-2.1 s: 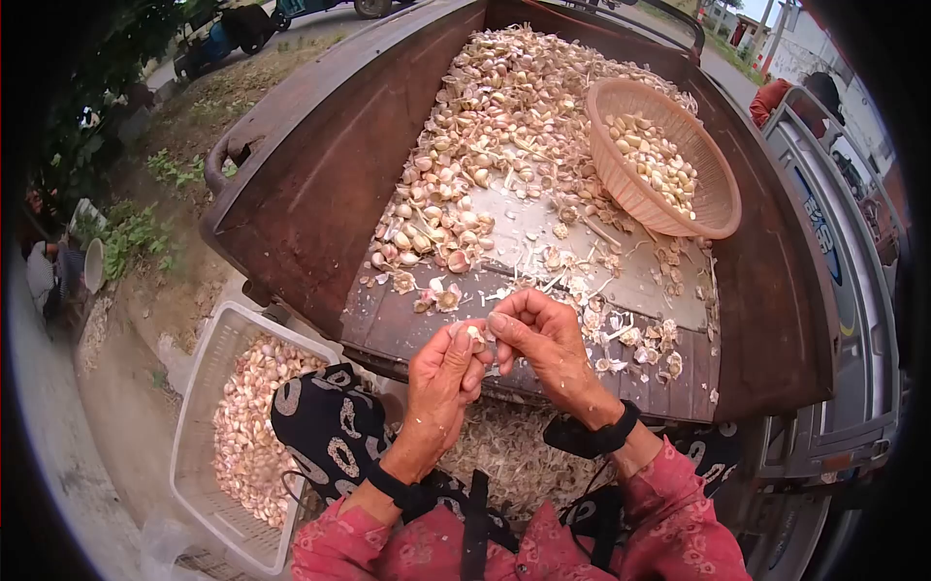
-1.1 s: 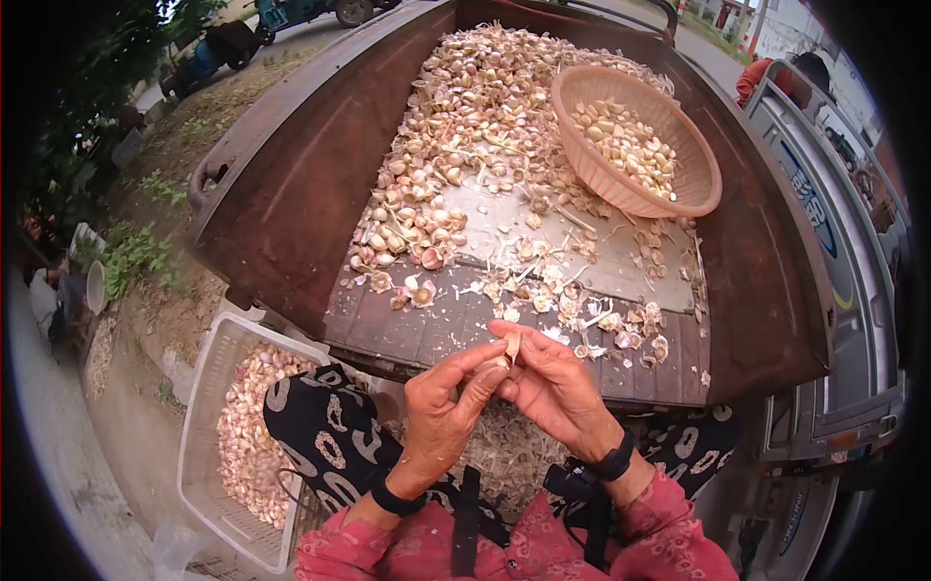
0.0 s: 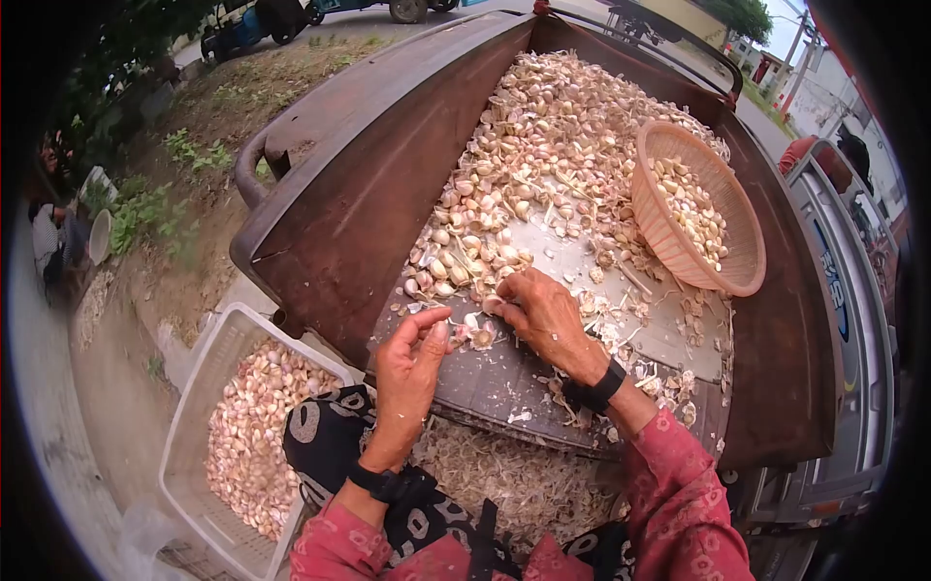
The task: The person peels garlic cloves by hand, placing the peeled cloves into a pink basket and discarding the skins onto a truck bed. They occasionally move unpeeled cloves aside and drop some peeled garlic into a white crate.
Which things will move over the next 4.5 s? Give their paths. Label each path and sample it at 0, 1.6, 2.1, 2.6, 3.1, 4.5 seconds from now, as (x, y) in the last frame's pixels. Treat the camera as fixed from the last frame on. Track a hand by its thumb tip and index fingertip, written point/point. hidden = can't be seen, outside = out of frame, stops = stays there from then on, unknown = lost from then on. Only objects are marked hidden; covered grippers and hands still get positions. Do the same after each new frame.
pinkish garlic bulb piece: (493, 304) outside (571, 447) (573, 427) hidden hidden
left hand: (445, 324)/(449, 310) outside (560, 452)/(565, 437) (561, 445)/(560, 418) (564, 416)/(557, 410) (487, 352)/(489, 332)
right hand: (498, 307)/(513, 296) outside (596, 462)/(590, 439) (599, 424)/(573, 400) (618, 425)/(587, 404) (502, 348)/(493, 348)

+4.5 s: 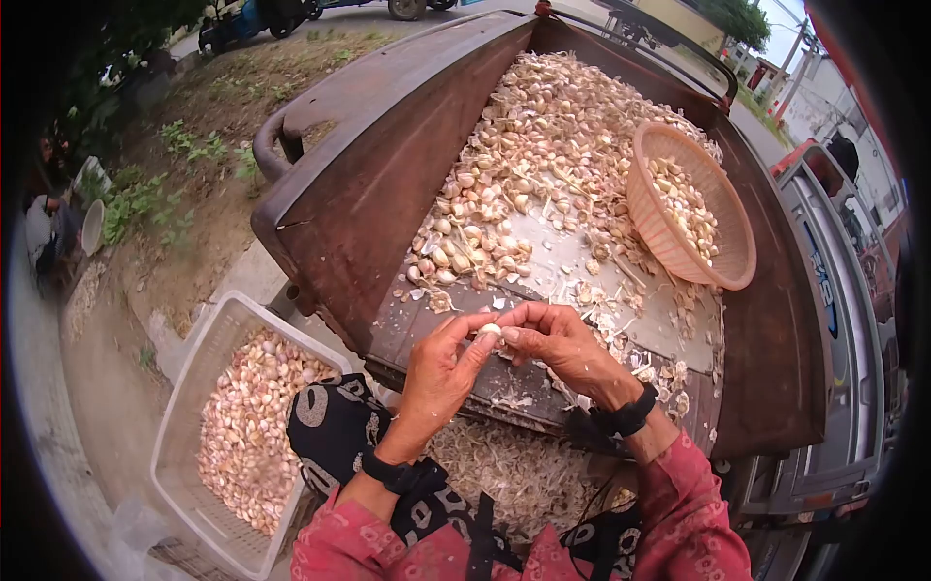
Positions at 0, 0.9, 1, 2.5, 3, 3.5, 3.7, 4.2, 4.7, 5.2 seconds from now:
papery garlic clove: hidden hidden hidden hidden hidden (502, 289) (502, 289) (512, 313) (665, 475) hidden
handful of garlic cloves: hidden hidden hidden (457, 365) (488, 363) (463, 345) (464, 339) (486, 351) hidden hidden

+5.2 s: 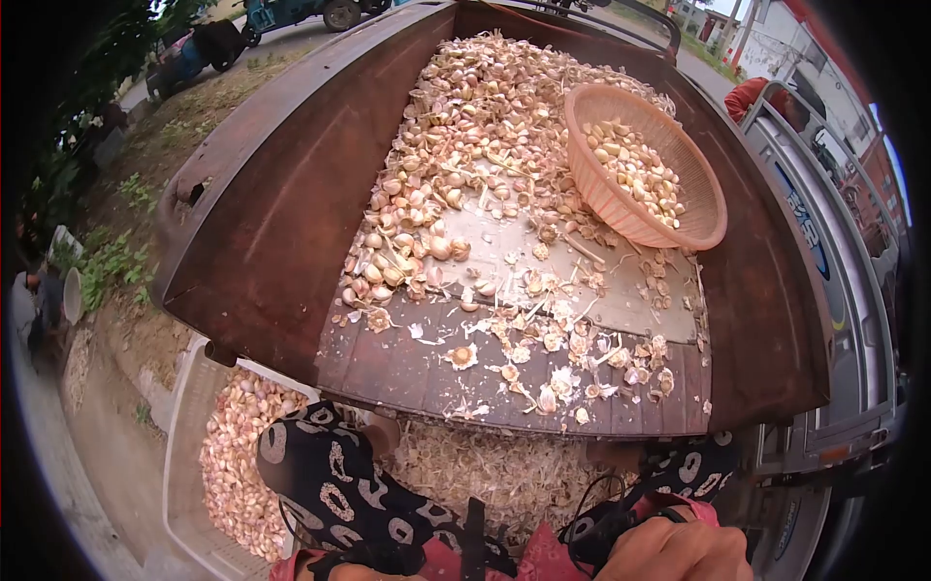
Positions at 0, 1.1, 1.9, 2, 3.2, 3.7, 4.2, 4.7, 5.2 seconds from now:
papery garlic clove: hidden (452, 355) (471, 322) (453, 349) hidden hidden hidden hidden hidden
small garlic bulb piece: (460, 248) (460, 248) (460, 248) (460, 248) (460, 248) (467, 248) (470, 320) (465, 321) (467, 330)
handful of garlic cloves: hidden hidden (430, 357) (430, 359) (415, 346) hidden hidden hidden hidden

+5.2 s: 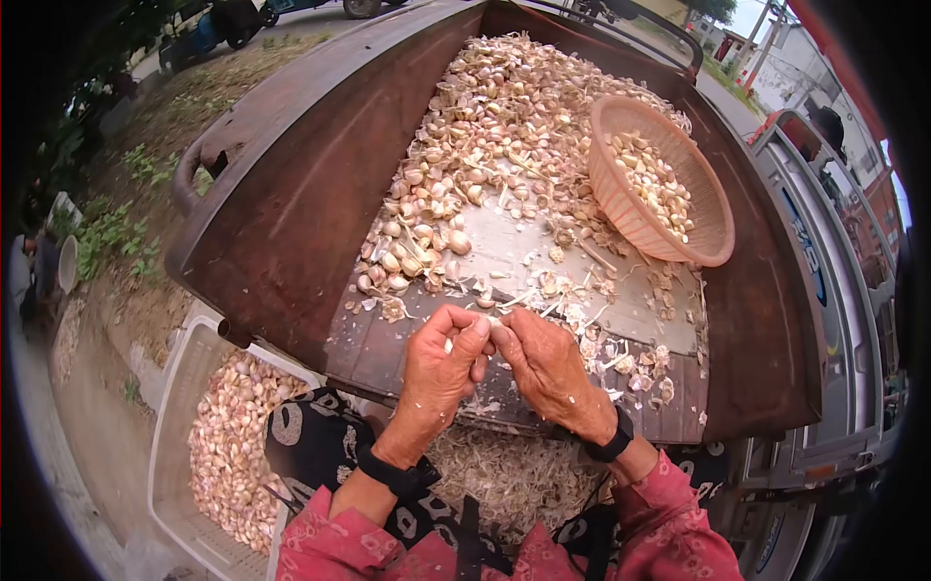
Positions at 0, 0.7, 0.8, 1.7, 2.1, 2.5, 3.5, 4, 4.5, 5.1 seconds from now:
small garlic bulb piece: (492, 325) (496, 360) (513, 448) hidden hidden hidden hidden hidden hidden hidden
round garlic bulb piece: (458, 241) (458, 241) (458, 241) (458, 241) (461, 240) (486, 266) (545, 318) stops
handful of garlic cloves: hidden hidden hidden hidden (429, 372) (466, 343) hidden hidden hidden hidden
left hand: (483, 319)/(490, 320) (484, 349)/(505, 355) (496, 434)/(523, 438) outside (409, 320)/(439, 343) (458, 313)/(466, 311) (545, 326)/(542, 328) (532, 319)/(537, 324) (537, 328)/(539, 333) (541, 320)/(546, 315)
right hand: (495, 333)/(506, 337) (580, 283)/(560, 313) (635, 236)/(611, 252) (505, 279)/(507, 274) (458, 233)/(472, 235) (485, 268)/(486, 263) (576, 325)/(563, 312) (688, 255)/(688, 244) (690, 253)/(689, 236) (729, 231)/(721, 222)

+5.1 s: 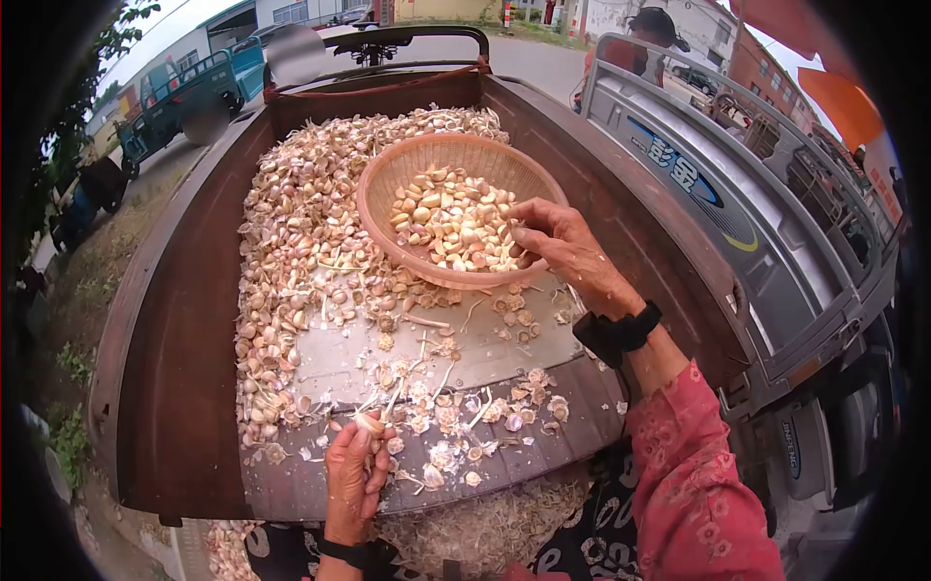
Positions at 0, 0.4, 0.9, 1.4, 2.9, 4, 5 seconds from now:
round garlic bulb piece: (368, 424) (395, 448) (406, 502) hidden hidden hidden hidden
handful of garlic cloves: hidden (393, 478) (403, 536) hidden hidden hidden hidden
garlic skin scrap: (516, 224) (718, 447) hidden hidden hidden hidden hidden
handful of garlic cloves: hidden hidden hidden hidden hidden (249, 468) (269, 475)
left hand: (362, 429)/(376, 416) (387, 457)/(403, 435) (381, 506)/(411, 501) outside (260, 454)/(277, 456) (231, 462)/(247, 451) (248, 466)/(267, 455)
right hand: (518, 238)/(509, 232) (718, 448)/(715, 428) (694, 456)/(693, 442) (563, 521)/(549, 507) (302, 408)/(293, 395) (322, 435)/(294, 407) (264, 423)/(255, 411)

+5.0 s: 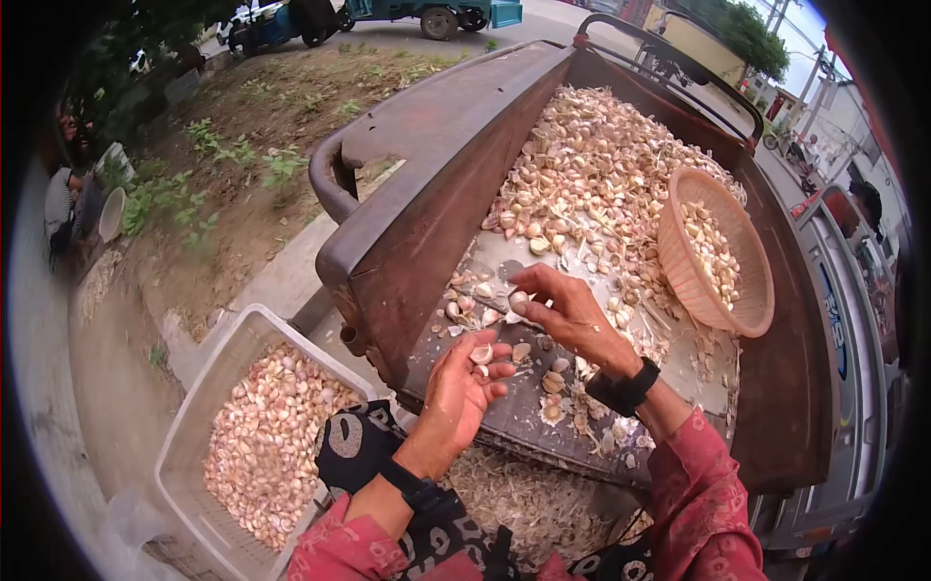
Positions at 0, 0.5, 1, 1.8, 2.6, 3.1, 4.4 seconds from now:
handful of garlic cloves: (482, 357) (464, 363) (477, 371) (493, 383) (483, 386) (480, 392) (487, 388)
large yellowish garlic piece: hidden hidden (667, 544) (698, 577) (531, 407) (490, 366) (495, 364)
left hand: (466, 336)/(491, 337) (452, 336)/(477, 339) (471, 341)/(492, 347) (485, 348)/(508, 360) (468, 343)/(501, 357) (483, 351)/(504, 357) (482, 344)/(505, 353)
right hand: (522, 307)/(514, 290) (474, 313)/(480, 303) (698, 537)/(653, 515) (712, 574)/(690, 561) (540, 431)/(536, 398) (505, 342)/(498, 318) outside

